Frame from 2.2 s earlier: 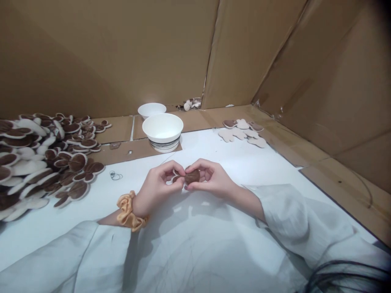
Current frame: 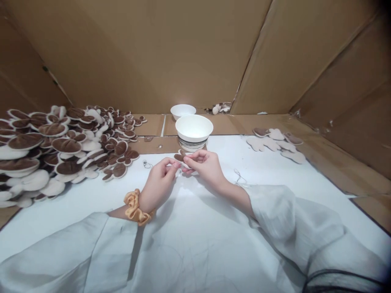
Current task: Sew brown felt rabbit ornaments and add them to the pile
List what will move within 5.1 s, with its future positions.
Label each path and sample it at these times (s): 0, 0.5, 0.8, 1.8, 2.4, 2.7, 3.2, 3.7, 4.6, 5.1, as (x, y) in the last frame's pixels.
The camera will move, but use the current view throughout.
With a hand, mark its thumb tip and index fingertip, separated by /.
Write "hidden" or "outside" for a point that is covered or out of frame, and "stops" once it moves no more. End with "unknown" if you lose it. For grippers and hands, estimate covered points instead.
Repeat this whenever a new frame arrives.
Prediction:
brown felt rabbit ornament: (185, 159) (187, 158) (186, 162) (187, 162) (179, 179) (187, 163) (179, 182) (186, 164) (186, 167) (192, 160)
white bowl wound with dark thread: (194, 132) (194, 132) (194, 132) (195, 139) (194, 148) (194, 147) (194, 147) (194, 147) (194, 147) (171, 148)
left hand: (181, 163)/(181, 169) (177, 163)/(176, 169) (181, 166)/(180, 170) (183, 172)/(183, 177) (176, 159)/(175, 165) (182, 179)/(183, 185) (175, 166)/(175, 172) (182, 179)/(183, 184) (188, 174)/(184, 183) (177, 172)/(179, 168)
right hand: (183, 159)/(187, 160) (186, 158)/(190, 160) (182, 162)/(187, 164) (188, 166)/(190, 167) (184, 182)/(183, 186) (190, 167)/(191, 169) (184, 183)/(184, 188) (190, 169)/(190, 171) (190, 172)/(191, 177) (194, 165)/(199, 168)

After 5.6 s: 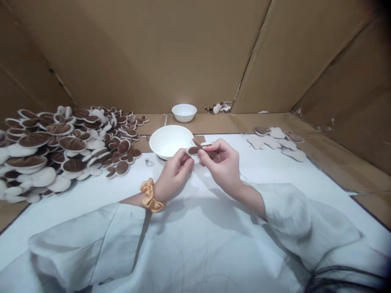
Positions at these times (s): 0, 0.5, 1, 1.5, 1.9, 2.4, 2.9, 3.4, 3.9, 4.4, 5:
brown felt rabbit ornament: (199, 150) (203, 146) (198, 151) (196, 162) (195, 152) (195, 171) (195, 154) (238, 117) (215, 132) (201, 144) (196, 161)
white bowl wound with dark thread: (171, 143) (171, 143) (171, 143) (171, 143) (171, 143) (171, 143) (171, 143) (171, 143) (168, 146) (180, 128) (180, 129)
left hand: (195, 161)/(197, 157) (193, 165)/(194, 168) (187, 162)/(187, 165) (186, 163)/(188, 167) (185, 166)/(190, 165) (185, 164)/(189, 168) (190, 170)/(194, 167) (190, 175)/(192, 179) (166, 167)/(169, 150) (175, 141)/(177, 128) (192, 156)/(190, 160)
right hand: (200, 152)/(207, 154) (202, 145)/(210, 148) (199, 155)/(207, 155) (195, 166)/(196, 168) (197, 152)/(201, 154) (196, 172)/(198, 173) (194, 155)/(201, 157) (231, 117)/(238, 123) (213, 138)/(219, 125) (201, 151)/(205, 140) (197, 151)/(201, 160)

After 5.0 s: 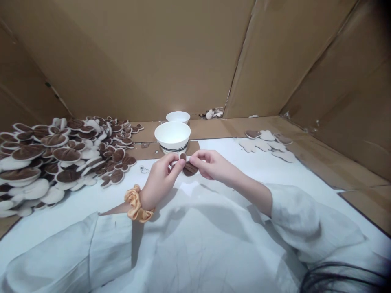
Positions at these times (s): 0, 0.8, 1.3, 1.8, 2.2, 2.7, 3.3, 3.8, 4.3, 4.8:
brown felt rabbit ornament: (189, 166) (183, 157) (185, 154) (186, 155) (183, 154) (170, 156) (179, 162) (173, 166) (70, 154) (31, 164)
left hand: (184, 161)/(183, 165) (178, 154)/(176, 165) (185, 160)/(183, 169) (185, 161)/(183, 171) (183, 160)/(180, 169) (166, 157)/(164, 150) (173, 166)/(173, 156) (169, 163)/(174, 157) (62, 158)/(57, 153) (19, 167)/(17, 159)
right hand: (188, 156)/(193, 165) (185, 167)/(186, 168) (191, 155)/(190, 161) (186, 165)/(189, 163) (188, 167)/(188, 162) (189, 161)/(187, 152) (185, 168)/(187, 161) (187, 167)/(186, 151) (193, 167)/(192, 164) (193, 172)/(192, 167)

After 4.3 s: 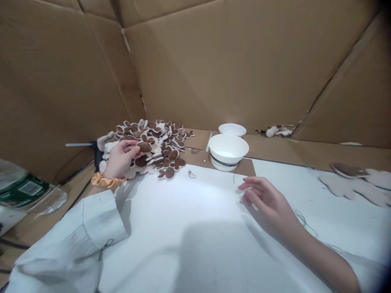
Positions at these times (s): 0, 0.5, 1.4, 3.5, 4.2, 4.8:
brown felt rabbit ornament: (145, 145) (123, 147) (128, 164) (135, 176) stops
brown felt rabbit ornament: hidden hidden hidden (339, 186) (230, 200) (228, 199)
left hand: (142, 147)/(140, 143) (121, 148)/(120, 142) (128, 168)/(132, 161) (229, 229)/(233, 229) (225, 197)/(225, 189) (225, 213)/(229, 206)
right hand: (248, 188)/(245, 184) (245, 193)/(243, 187) (242, 195)/(241, 190) (324, 186)/(332, 185) (236, 191)/(232, 189) (232, 192)/(225, 188)

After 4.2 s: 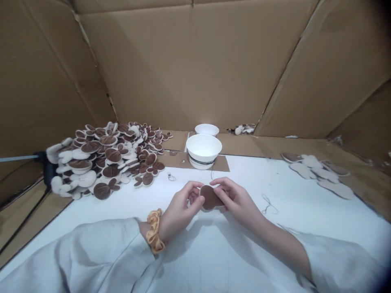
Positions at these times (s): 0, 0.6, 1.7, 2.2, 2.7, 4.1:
brown felt rabbit ornament: (210, 198) (208, 198) (200, 199) (202, 199) (197, 197) (205, 198)
left hand: (205, 196)/(204, 188) (206, 212)/(209, 204) (196, 199)/(200, 194) (193, 200)/(199, 193) (197, 202)/(199, 196) (201, 201)/(199, 201)
right hand: (214, 188)/(211, 188) (210, 191)/(204, 187) (209, 200)/(205, 203) (212, 198)/(206, 200) (203, 200)/(199, 207) (213, 199)/(208, 206)

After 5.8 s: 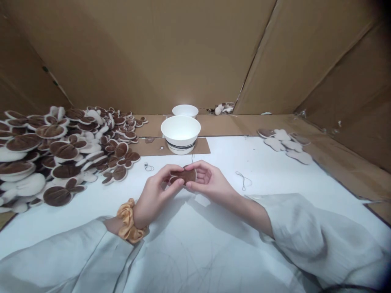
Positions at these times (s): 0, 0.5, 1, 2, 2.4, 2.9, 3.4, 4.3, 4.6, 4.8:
brown felt rabbit ornament: (186, 176) (181, 178) (183, 179) (186, 177) (187, 180) (188, 182) (191, 183) stops
left hand: (183, 179)/(184, 171) (177, 182)/(183, 176) (177, 183)/(182, 183) (179, 178)/(183, 177) (176, 180)/(181, 179) (177, 182)/(183, 182) (178, 183)/(184, 182) (187, 186)/(189, 179) (189, 185)/(186, 186) (190, 188)/(187, 189)
right hand: (187, 184)/(188, 171) (186, 182)/(181, 187) (186, 181)/(182, 186) (188, 186)/(190, 183) (190, 185)/(191, 177) (193, 188)/(191, 182) (191, 193)/(187, 180) (194, 187)/(195, 184) (193, 189)/(195, 187) (193, 194)/(195, 188)

